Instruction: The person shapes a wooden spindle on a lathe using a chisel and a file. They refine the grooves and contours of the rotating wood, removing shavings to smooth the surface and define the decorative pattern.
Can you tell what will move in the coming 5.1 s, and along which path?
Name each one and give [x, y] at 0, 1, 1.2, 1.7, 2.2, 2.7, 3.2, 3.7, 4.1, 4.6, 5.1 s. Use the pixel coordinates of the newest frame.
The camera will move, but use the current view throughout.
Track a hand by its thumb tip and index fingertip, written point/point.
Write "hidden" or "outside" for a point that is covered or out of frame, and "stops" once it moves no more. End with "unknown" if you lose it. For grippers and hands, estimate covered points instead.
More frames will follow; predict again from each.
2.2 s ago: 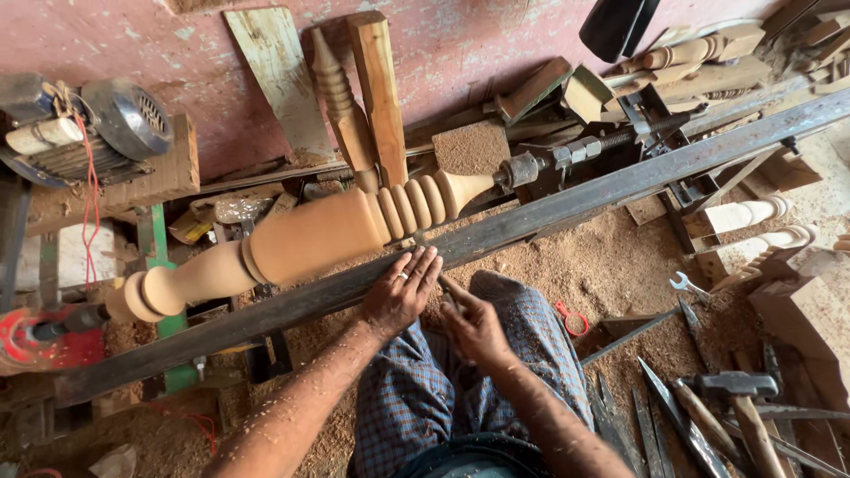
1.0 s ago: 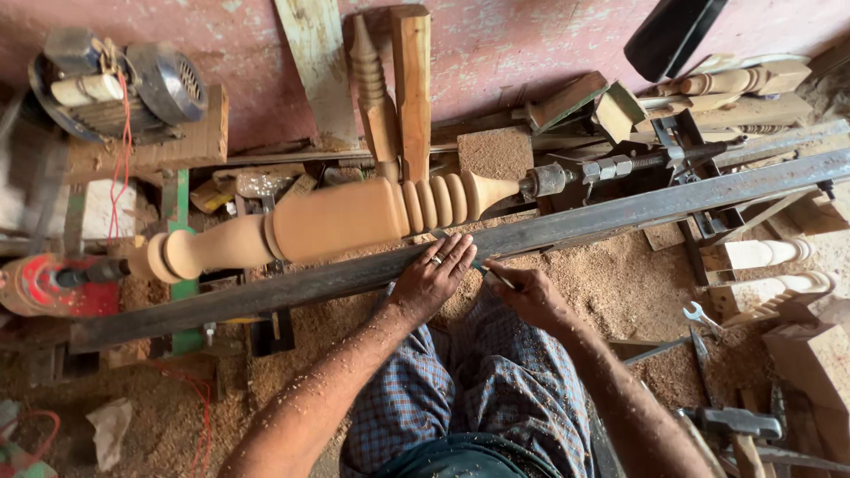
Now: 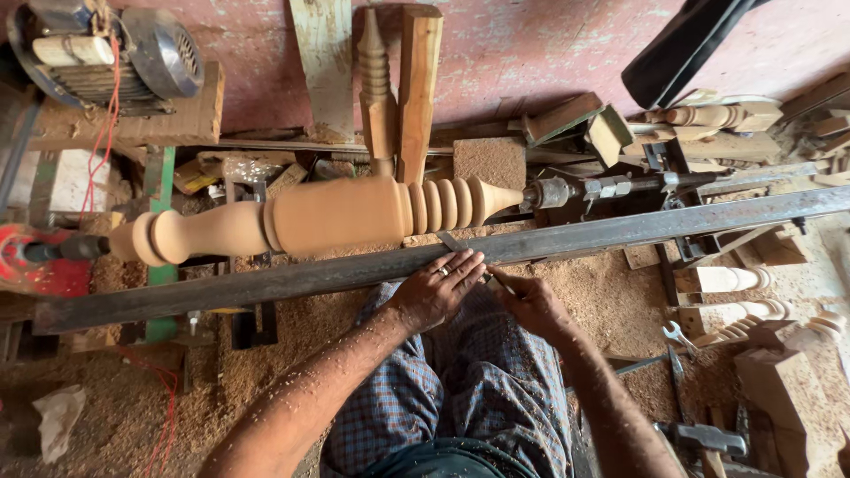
flat steel turning chisel: [487, 275] [444, 303] [445, 304] [467, 278] [438, 297] [412, 299] [418, 311] [417, 309] [425, 308] [415, 296] [425, 297]
left hand: [461, 283]/[480, 266] [434, 293]/[450, 282] [435, 291]/[454, 279] [433, 284]/[454, 264] [420, 285]/[437, 269] [406, 292]/[424, 277] [403, 285]/[430, 271] [403, 298]/[427, 279] [413, 297]/[439, 284] [407, 284]/[432, 271] [407, 277]/[437, 265]
right hand: [498, 290]/[490, 271] [439, 317]/[445, 294] [438, 316]/[449, 290] [476, 293]/[468, 273] [437, 314]/[441, 291] [395, 312]/[419, 283] [405, 305]/[424, 274] [414, 329]/[428, 297] [422, 323]/[429, 299] [408, 310]/[420, 283] [424, 309]/[430, 281]

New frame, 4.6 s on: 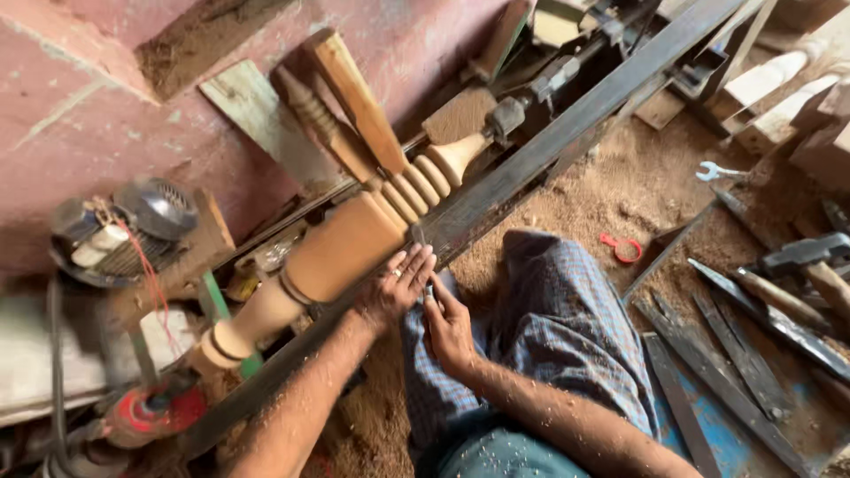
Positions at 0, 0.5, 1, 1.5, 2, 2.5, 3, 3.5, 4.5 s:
flat steel turning chisel: [428, 288] [437, 283] [454, 268] [462, 250] [446, 271] [429, 287] [484, 271] [476, 241] [458, 270]
left hand: [416, 282]/[429, 260] [414, 276]/[431, 252] [425, 270]/[440, 244] [425, 267]/[443, 238] [422, 272]/[435, 245] [421, 273]/[427, 252] [461, 257]/[468, 233] [457, 248]/[461, 224] [444, 263]/[446, 239]
right hand: [427, 304]/[427, 274] [440, 295]/[435, 268] [464, 278]/[451, 258] [475, 259]/[456, 245] [454, 282]/[445, 260] [425, 297]/[429, 266] [492, 274]/[479, 258] [497, 250]/[479, 234] [467, 289]/[467, 264]

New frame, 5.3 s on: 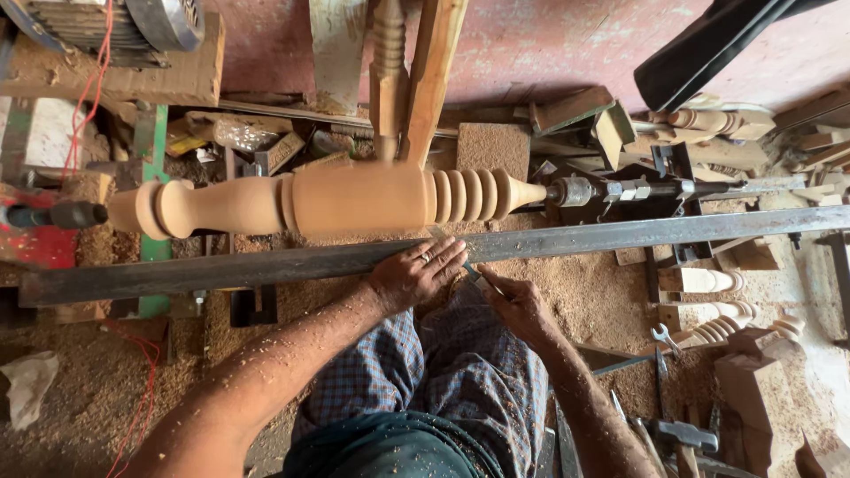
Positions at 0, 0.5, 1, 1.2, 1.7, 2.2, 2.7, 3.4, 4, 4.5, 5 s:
flat steel turning chisel: [475, 274] [473, 274] [454, 299] [426, 318] [411, 290] [413, 288] [432, 287] [449, 268] [435, 272] [403, 274] [403, 274]
left hand: [443, 270]/[462, 253] [433, 262]/[460, 252] [426, 299]/[451, 286] [417, 296]/[440, 282] [408, 281]/[434, 264] [406, 277]/[431, 256] [398, 272]/[438, 253] [412, 262]/[446, 250] [412, 255]/[440, 245] [399, 262]/[426, 248] [398, 263]/[428, 249]
right hand: [487, 291]/[481, 269] [481, 287]/[476, 272] [465, 339]/[466, 297] [420, 341]/[437, 299] [402, 302]/[418, 276] [403, 298]/[419, 268] [430, 295]/[431, 267] [455, 284]/[443, 261] [436, 286]/[434, 260] [389, 280]/[412, 257] [391, 283]/[414, 259]

